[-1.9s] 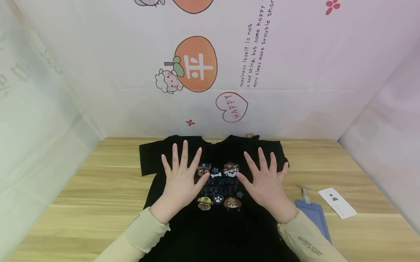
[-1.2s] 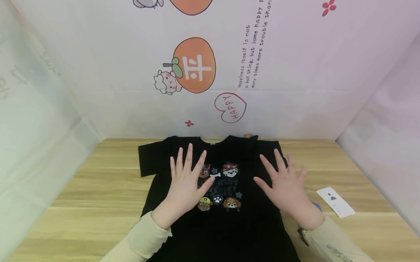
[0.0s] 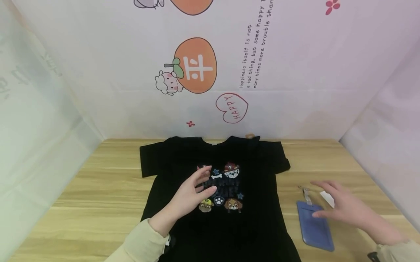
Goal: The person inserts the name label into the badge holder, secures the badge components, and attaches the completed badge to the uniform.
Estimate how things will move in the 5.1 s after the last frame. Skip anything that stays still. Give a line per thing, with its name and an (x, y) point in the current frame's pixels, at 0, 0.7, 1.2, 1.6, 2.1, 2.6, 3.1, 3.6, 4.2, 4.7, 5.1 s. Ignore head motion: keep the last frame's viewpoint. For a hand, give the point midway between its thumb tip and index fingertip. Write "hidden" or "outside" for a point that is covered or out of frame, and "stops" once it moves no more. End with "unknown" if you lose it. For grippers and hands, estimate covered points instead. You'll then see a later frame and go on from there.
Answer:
blue badge holder frame with clear window: (315, 226) (315, 227) (315, 228) (314, 219) (308, 213) (297, 204) (281, 191) (258, 185) (246, 185) (239, 184) (234, 180)
clear badge strap with metal pin: (306, 195) (307, 195) (307, 194) (314, 189) (319, 193) (310, 184) (299, 174) (277, 171) (264, 170) (260, 169) (254, 166)
left hand: (217, 177) (223, 185) (222, 183) (228, 178) (237, 176) (244, 178) (245, 178) (247, 177) (243, 175) (235, 173) (228, 171)
right hand: (316, 200) (313, 217) (312, 218) (314, 208) (314, 198) unknown

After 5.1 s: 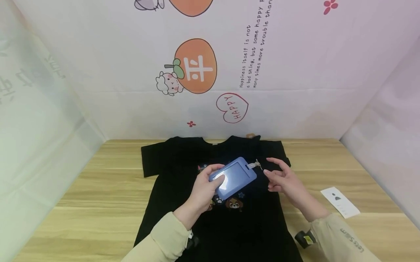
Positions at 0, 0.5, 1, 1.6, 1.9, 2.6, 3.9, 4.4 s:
blue badge holder frame with clear window: (233, 178) (226, 179) (220, 184) (219, 188) (218, 189) (224, 187) (231, 185) (228, 186)
clear badge strap with metal pin: (254, 165) (248, 167) (244, 172) (243, 178) (244, 180) (243, 177) (237, 178) (235, 180)
left hand: (228, 171) (222, 171) (217, 175) (214, 179) (215, 180) (216, 181) (234, 175) (234, 175)
right hand: (270, 164) (271, 161) (259, 161) (250, 171) (251, 178) (253, 175) (246, 178) (244, 181)

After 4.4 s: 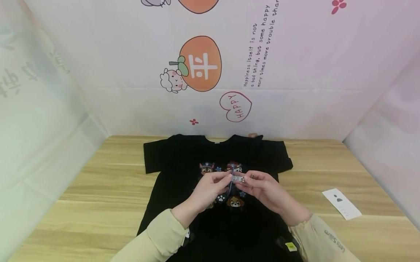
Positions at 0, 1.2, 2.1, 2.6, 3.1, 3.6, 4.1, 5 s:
blue badge holder frame with clear window: (230, 185) (228, 177) (229, 181) (228, 182) (228, 181) (223, 178) (221, 182) (218, 188)
left hand: (237, 174) (235, 179) (233, 178) (233, 178) (232, 175) (231, 173) (223, 171) (216, 182)
right hand: (247, 180) (238, 188) (251, 187) (254, 184) (258, 182) (258, 181) (256, 183) (254, 181)

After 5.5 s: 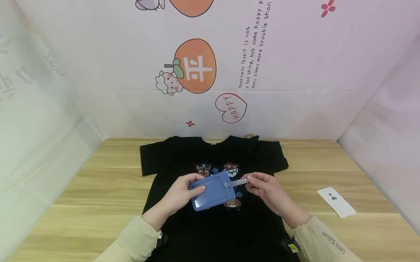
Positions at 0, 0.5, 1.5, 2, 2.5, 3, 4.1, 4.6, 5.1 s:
blue badge holder frame with clear window: (213, 191) (212, 192) (199, 192) (199, 193) (199, 193) (200, 194) (201, 193) (202, 192) (205, 192)
clear badge strap with metal pin: (239, 183) (240, 185) (245, 192) stops
left hand: (211, 185) (210, 186) (198, 186) (198, 186) (198, 187) (199, 187) (199, 186) (202, 185) (203, 185)
right hand: (249, 178) (250, 180) (255, 186) (254, 186) (252, 185) (251, 185) (250, 181) (251, 171) (250, 176)

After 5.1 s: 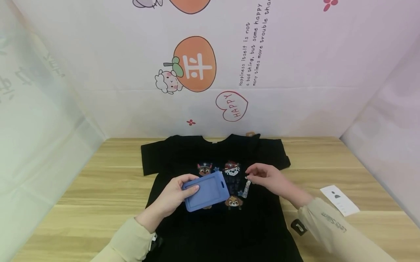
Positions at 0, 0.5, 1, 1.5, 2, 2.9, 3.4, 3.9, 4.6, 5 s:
blue badge holder frame with clear window: (206, 191) (211, 191) (217, 193) (223, 197) (226, 195) (232, 180) (231, 184) (229, 185) stops
solid blue badge holder back cover: hidden hidden hidden hidden hidden (234, 180) (232, 185) (231, 186) (232, 188) (236, 189)
left hand: (204, 184) (209, 183) (216, 185) (222, 188) (217, 182) (216, 179) (220, 180) (220, 181) (218, 185) (218, 181)
right hand: (252, 175) (247, 184) (242, 198) (245, 198) (247, 195) (252, 177) (250, 178) (248, 179) (248, 180) (251, 180)

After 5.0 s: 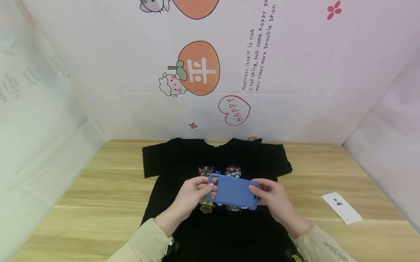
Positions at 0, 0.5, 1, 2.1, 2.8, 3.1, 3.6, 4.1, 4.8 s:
blue badge holder frame with clear window: (228, 191) (228, 191) (227, 193) (223, 192) (216, 192) (208, 189) (197, 185) (188, 182) (181, 179)
solid blue badge holder back cover: (237, 193) (239, 193) (241, 195) (247, 196) (251, 196) (256, 193) (257, 192) (248, 190) (224, 189)
left hand: (220, 184) (218, 184) (218, 185) (214, 186) (206, 185) (199, 184) (188, 182) (178, 179) (171, 177)
right hand: (252, 184) (255, 185) (257, 187) (263, 189) (266, 187) (270, 184) (271, 185) (261, 179) (239, 178)

